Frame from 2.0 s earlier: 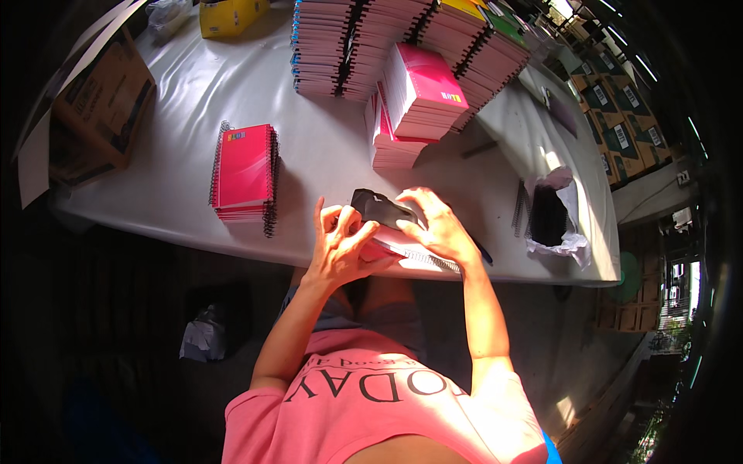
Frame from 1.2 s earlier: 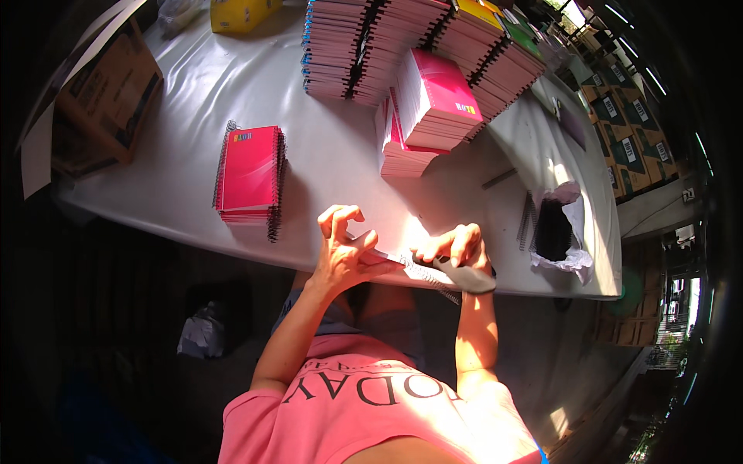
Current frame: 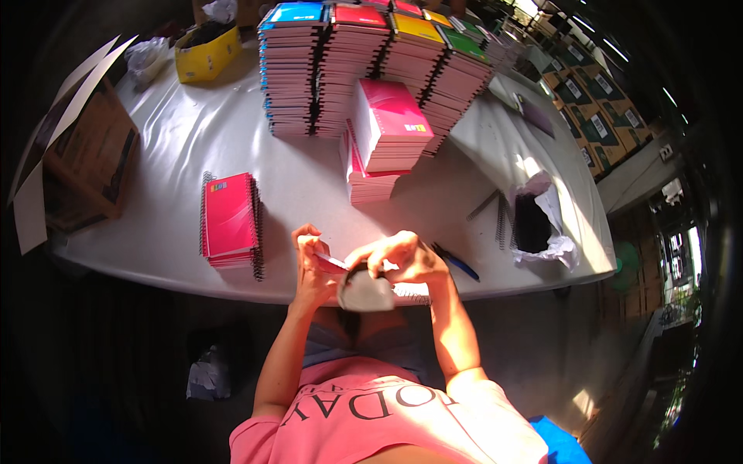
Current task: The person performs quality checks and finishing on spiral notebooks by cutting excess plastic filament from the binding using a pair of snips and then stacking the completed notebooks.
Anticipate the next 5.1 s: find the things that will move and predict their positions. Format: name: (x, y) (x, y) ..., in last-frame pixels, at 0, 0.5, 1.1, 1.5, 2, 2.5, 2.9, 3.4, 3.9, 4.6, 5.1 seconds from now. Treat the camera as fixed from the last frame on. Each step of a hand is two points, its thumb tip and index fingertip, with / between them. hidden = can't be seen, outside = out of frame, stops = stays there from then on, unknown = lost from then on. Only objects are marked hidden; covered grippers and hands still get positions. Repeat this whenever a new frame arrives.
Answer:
black rubber pad: (366, 291) (336, 246) (387, 219) stops
blue-handled snips: (455, 262) (455, 262) (433, 270) (358, 283) (390, 263) (428, 269) stops
pink notebook: (337, 264) (349, 269) (349, 254) (347, 238) (331, 236) (282, 219) (229, 211) stops
pink notebook: (395, 109) (395, 109) (395, 109) (395, 109) (395, 109) (395, 109) (395, 109) (404, 109) (360, 153) (352, 266) (353, 262)
black spiral coil: (483, 205) (483, 205) (483, 205) (483, 205) (483, 205) (483, 205) (483, 205) hidden hidden hidden (394, 264)
left hand: (362, 276)/(320, 242) (357, 269)/(316, 243) (339, 252)/(301, 222) (336, 257)/(300, 226) (327, 248)/(289, 231) (253, 259)/(236, 241) (226, 241)/(210, 233) (259, 245)/(223, 232) (326, 207)/(306, 169) (377, 271)/(351, 254) (379, 267)/(362, 253)
right hand: (383, 272)/(372, 269) (356, 249)/(344, 240) (433, 284)/(442, 257) (359, 294)/(358, 264) (392, 273)/(391, 252) (324, 212)/(337, 174) (255, 197)/(261, 152) (415, 116)/(427, 123) (400, 176)/(405, 178) (445, 204)/(442, 190) (397, 271)/(393, 257)

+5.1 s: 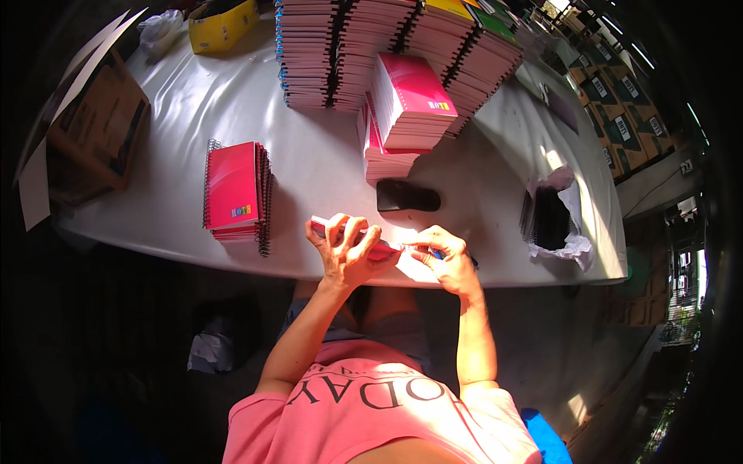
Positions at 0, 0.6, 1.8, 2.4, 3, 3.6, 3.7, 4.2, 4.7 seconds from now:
black rubber pad: (407, 197) (407, 197) (409, 250) (368, 226) (431, 202) stops
blue-handled snips: (439, 254) (439, 254) (439, 254) (439, 254) (439, 254) (408, 267) (393, 259) (371, 280) (458, 247)
pink notebook: (366, 241) (368, 243) (356, 247) (362, 249) (371, 244) (370, 218) (373, 214) (376, 208) (348, 211)
black spiral coil: (409, 247) (407, 253) (423, 270) (402, 262) (376, 235) (376, 211) (377, 211) (381, 200) (343, 189)
left hand: (393, 250)/(376, 233) (391, 252)/(370, 229) (368, 249)/(351, 236) (340, 222)/(323, 210) (354, 232)/(336, 214) (357, 232)/(301, 192) (357, 237)/(303, 194) (354, 237)/(322, 202) (315, 218)/(291, 192)
right hand: (411, 256)/(408, 241) (408, 259)/(401, 242) (421, 251)/(398, 235) (400, 236)/(374, 215) (451, 220)/(447, 193) (394, 280)/(405, 243) (379, 275)/(388, 240) (391, 274)/(364, 264) (452, 258)/(466, 239)

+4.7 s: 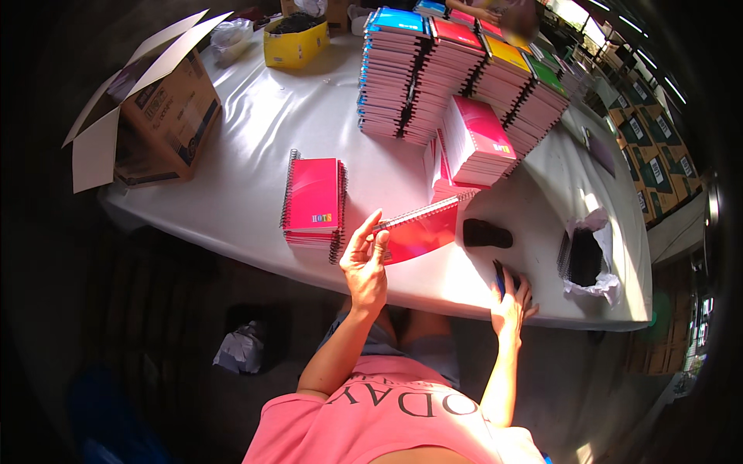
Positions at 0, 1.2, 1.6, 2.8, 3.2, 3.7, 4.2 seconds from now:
blue-handled snips: (500, 278) (516, 285) stops
pink notebook: (418, 232) (313, 188) stops
pink notebook: (484, 128) (484, 128) (485, 128) (429, 266) (425, 260) stops
black spiral coil: hidden hidden hidden hidden (531, 219) (506, 244) (464, 282)
left hand: (388, 234)/(367, 209) (307, 220)/(290, 199) (306, 220)/(284, 199) (449, 272)/(427, 252) stops
right hand: (494, 287)/(508, 271) (393, 140)/(373, 100) (490, 134)/(504, 142) (570, 238)/(573, 233) (532, 226)/(540, 216) (497, 249)/(492, 230) (458, 277)/(452, 259)

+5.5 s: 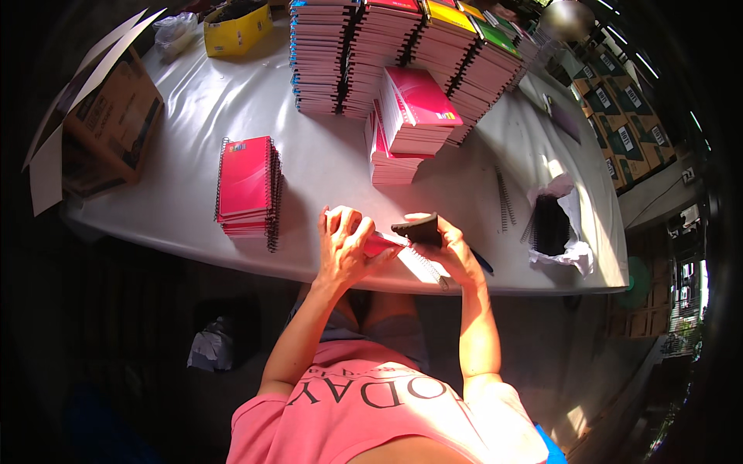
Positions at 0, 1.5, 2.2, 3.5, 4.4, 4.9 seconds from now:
black rubber pad: (418, 230) (430, 249) (418, 238) (417, 205) stops
blue-handled snips: (482, 261) (482, 261) (482, 261) (456, 254) (371, 261) (426, 252)
pink notebook: (376, 241) (373, 248) (378, 243) (384, 234) (376, 224) (369, 225)
black spiral coil: (425, 264) (419, 261) (395, 249) (393, 221) (385, 217) (373, 207)
left hand: (391, 250)/(371, 229) (390, 257)/(369, 236) (388, 253)/(352, 210) (370, 229)/(333, 188) (361, 234)/(306, 198) (345, 223)/(305, 195)
right hand: (415, 242)/(413, 221) (426, 252)/(403, 238) (415, 244)/(390, 224) (446, 256)/(456, 236) (374, 263)/(374, 237) (419, 255)/(422, 234)

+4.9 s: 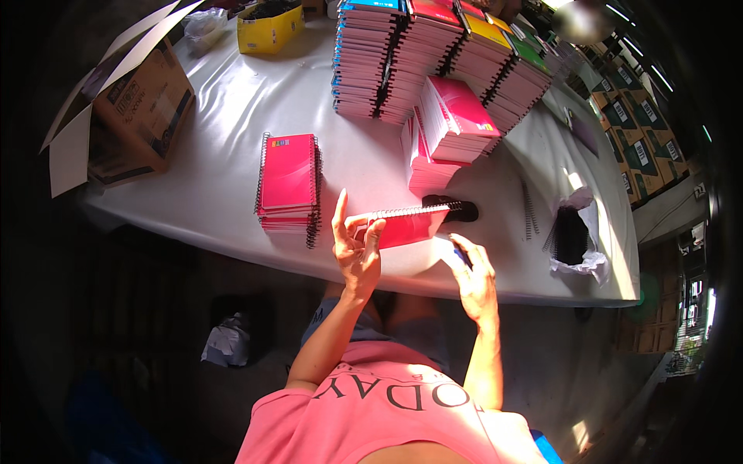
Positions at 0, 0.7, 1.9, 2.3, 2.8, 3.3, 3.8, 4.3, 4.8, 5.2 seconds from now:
black rubber pad: (454, 209) (454, 209) (454, 209) (454, 209) (454, 209) (454, 209) (454, 209) (442, 217) (435, 242) (426, 242)
blue-handled snips: (462, 255) (503, 257) stops
pink notebook: (406, 227) (317, 193) (290, 172) stops
pink notebook: (463, 107) (463, 107) (480, 98) (414, 232) (396, 249) (397, 245) (403, 249) (401, 254) (397, 248) (395, 242)
black spiral coil: (412, 210) (307, 169) hidden hidden hidden hidden hidden hidden hidden hidden
black spiral coil: (527, 213) (527, 213) (527, 213) (527, 213) (517, 204) (450, 245) (448, 260) (451, 274) stops
left hand: (384, 224)/(346, 195) (267, 223)/(255, 214) (353, 213)/(312, 185) (388, 228)/(392, 215) (419, 252)/(395, 237) (420, 253)/(401, 234) (424, 258)/(405, 228) (416, 264)/(395, 239) (416, 262)/(397, 238) (410, 254)/(394, 230)
right hand: (451, 259)/(455, 238) (366, 191)/(410, 114) (487, 114)/(506, 114) (474, 215)/(479, 201) (511, 213)/(512, 191) (442, 252)/(442, 238) (441, 252)/(436, 237) (458, 225)/(448, 208) (452, 259)/(437, 248) (447, 258)/(427, 241)

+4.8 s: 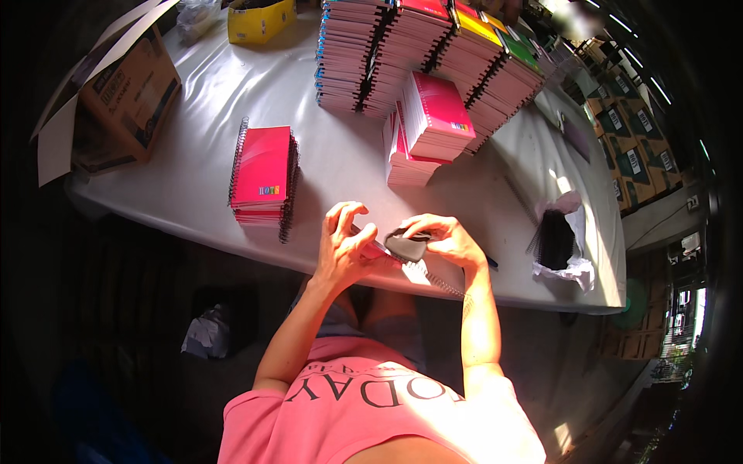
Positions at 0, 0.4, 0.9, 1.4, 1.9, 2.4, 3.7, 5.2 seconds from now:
black rubber pad: (406, 244) (397, 243) (390, 230) (383, 216) (426, 213) (426, 213) (426, 213) hidden
blue-handled snips: (491, 262) (491, 262) (491, 262) (491, 262) (470, 262) (415, 265) (480, 258) (480, 258)
pink notebook: (371, 247) (370, 241) (377, 245) (381, 247) (391, 235) (395, 221) (317, 123) (264, 164)
pink notebook: (442, 104) (442, 104) (442, 104) (442, 104) (442, 104) (442, 104) (442, 104) (376, 207)
black spiral coil: (427, 274) (422, 273) (404, 255) (392, 246) (404, 222) (409, 216) (287, 131) hidden
left hand: (390, 262)/(371, 237) (385, 253)/(368, 228) (386, 248)/(349, 210) (380, 236)/(352, 213) (373, 231)/(348, 194) (377, 236)/(335, 194) (246, 198)/(228, 179) (360, 214)/(365, 200)
right hand: (427, 260)/(411, 248) (422, 259)/(401, 241) (416, 249)/(389, 227) (411, 232)/(392, 208) (464, 276)/(474, 257) (393, 279)/(403, 248) (352, 99)/(348, 77) (428, 224)/(438, 196)

